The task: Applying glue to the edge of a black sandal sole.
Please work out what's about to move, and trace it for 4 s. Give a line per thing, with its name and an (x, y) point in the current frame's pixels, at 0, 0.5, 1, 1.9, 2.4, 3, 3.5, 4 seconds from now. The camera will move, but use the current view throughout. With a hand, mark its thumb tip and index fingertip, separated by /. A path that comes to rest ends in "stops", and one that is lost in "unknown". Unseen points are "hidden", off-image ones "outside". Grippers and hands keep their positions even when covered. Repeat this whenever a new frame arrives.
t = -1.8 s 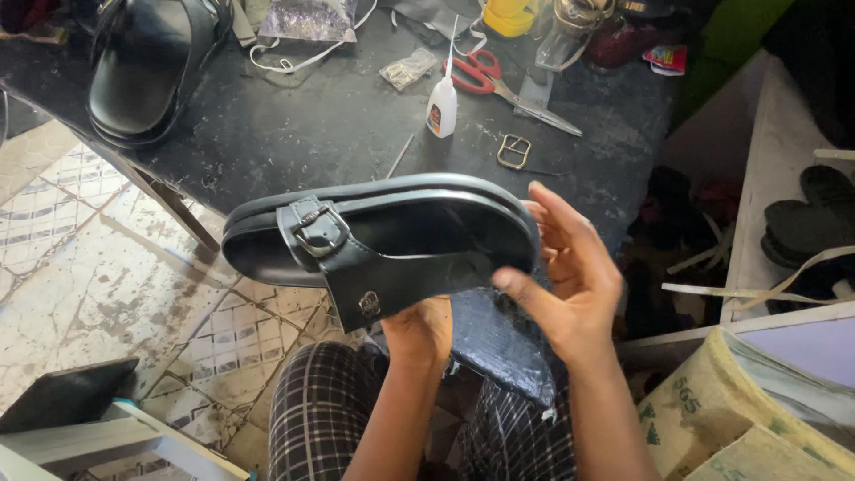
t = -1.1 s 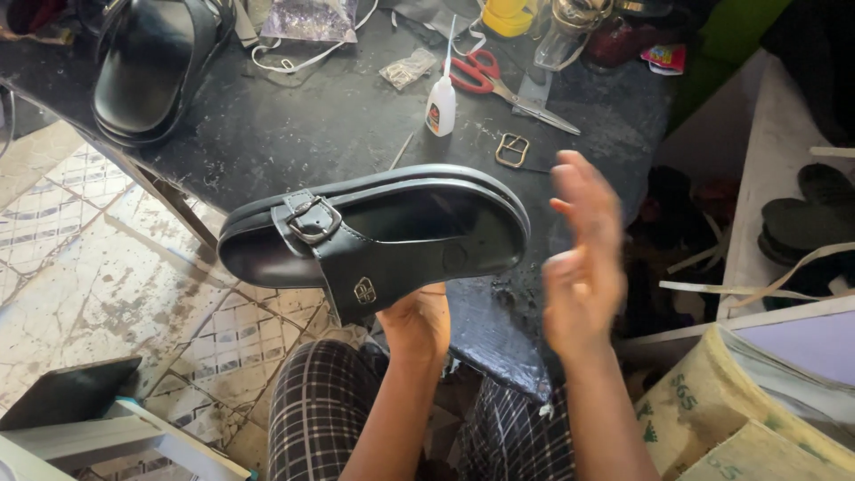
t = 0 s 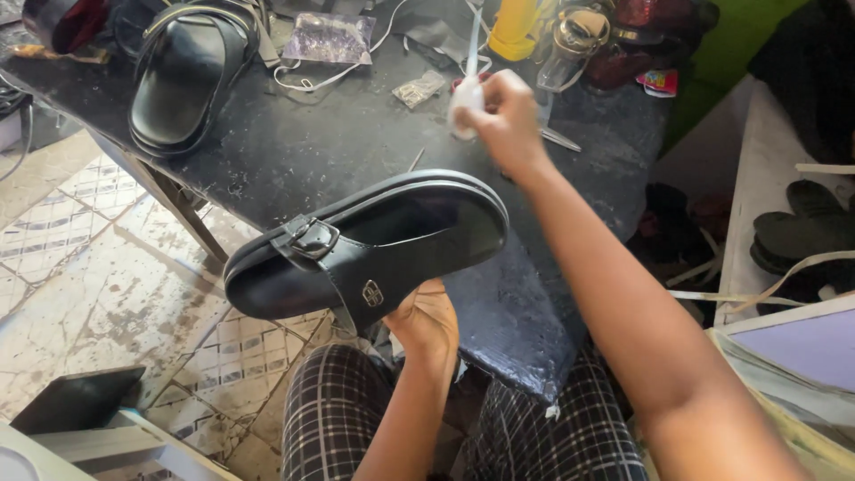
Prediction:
black buckled sandal: (366, 247) (404, 245) (417, 243) (445, 239) (445, 240) (437, 241) stops
white glue bottle with long nozzle: (466, 104) (757, 78) (840, 52) (712, 117) (705, 110) (701, 107) (708, 106) (682, 96)
left hand: (414, 274)/(398, 263) (437, 283)/(439, 267) (431, 273)/(437, 270) (472, 276)/(471, 254) (476, 273)/(473, 256) (437, 283)/(435, 270) stops
right hand: (459, 111)/(476, 102) (702, 80)/(739, 70) (731, 97)/(746, 94) (753, 146)/(724, 163) (744, 132)/(719, 157) (740, 129)/(715, 151) (743, 128)/(719, 149) (727, 108)/(688, 131)

